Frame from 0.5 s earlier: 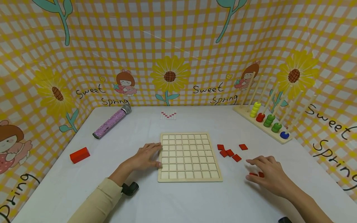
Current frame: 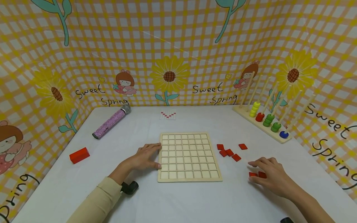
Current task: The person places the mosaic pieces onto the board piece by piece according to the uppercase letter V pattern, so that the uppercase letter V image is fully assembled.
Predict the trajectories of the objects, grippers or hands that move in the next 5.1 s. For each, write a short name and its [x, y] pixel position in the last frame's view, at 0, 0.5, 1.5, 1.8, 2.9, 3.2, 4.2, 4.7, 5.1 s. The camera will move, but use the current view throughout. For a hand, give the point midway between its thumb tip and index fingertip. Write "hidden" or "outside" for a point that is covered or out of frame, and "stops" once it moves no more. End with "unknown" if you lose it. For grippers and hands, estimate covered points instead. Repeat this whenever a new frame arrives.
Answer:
red square mosaic tile: [253, 175] [253, 175] [252, 175] [247, 173] [213, 161] [207, 161] [191, 164] [188, 165] [188, 165]
right hand: [255, 171] [258, 175] [259, 176] [255, 173] [221, 161] [216, 161] [200, 164] stops

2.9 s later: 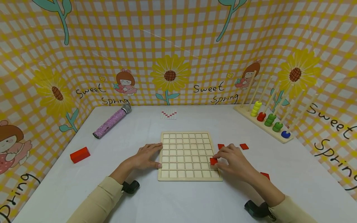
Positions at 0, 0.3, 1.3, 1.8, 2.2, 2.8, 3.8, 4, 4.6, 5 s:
red square mosaic tile: [214, 161] [208, 161] [192, 164] [189, 165] stops
right hand: [222, 161] [217, 161] [201, 164] [199, 165] [198, 165] [198, 165] [212, 163] [220, 163] [240, 166] [251, 167]

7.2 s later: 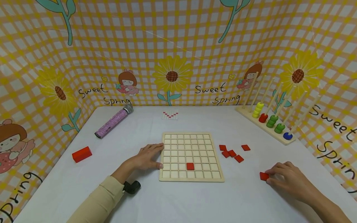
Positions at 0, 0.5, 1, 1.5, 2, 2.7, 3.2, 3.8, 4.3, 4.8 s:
red square mosaic tile: [264, 176] [246, 169] [223, 165] [206, 162] [193, 159] [183, 158] stops
right hand: [273, 177] [255, 170] [234, 165] [216, 161] [204, 158] [193, 158] [193, 159] [192, 159] [194, 158] [205, 155]

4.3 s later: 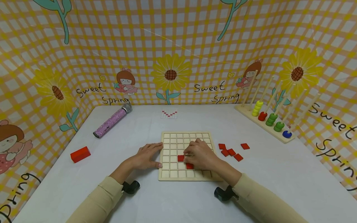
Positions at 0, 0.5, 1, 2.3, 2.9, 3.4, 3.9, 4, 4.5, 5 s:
red square mosaic tile: [238, 157] [238, 157] [238, 157] [238, 157] [238, 157] [238, 156] [239, 156] [238, 156] [231, 156] [218, 156]
right hand: [194, 157] [204, 155] [222, 153] [246, 157] [246, 158] [249, 157] [249, 157] [249, 156] [242, 156] [230, 156]

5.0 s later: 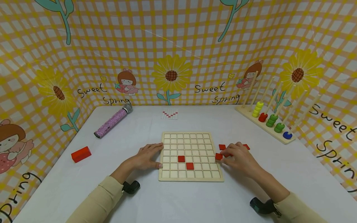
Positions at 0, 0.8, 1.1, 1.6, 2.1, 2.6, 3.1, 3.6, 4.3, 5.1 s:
red square mosaic tile: [219, 157] [196, 155] [189, 154] [180, 153] [175, 152] stops
right hand: [230, 157] [207, 155] [200, 154] [191, 153] [186, 151] [185, 152] [185, 152] [185, 152] [195, 149] [218, 151]

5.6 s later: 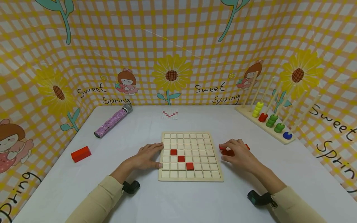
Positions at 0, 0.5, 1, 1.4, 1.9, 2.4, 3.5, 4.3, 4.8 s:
red square mosaic tile: [230, 152] [230, 152] [230, 152] [231, 153] [233, 154] [232, 154] [212, 151] [191, 151] [178, 149]
right hand: [229, 151] [237, 152] [239, 151] [240, 152] [242, 153] [242, 154] [222, 151] [201, 151] [189, 150]

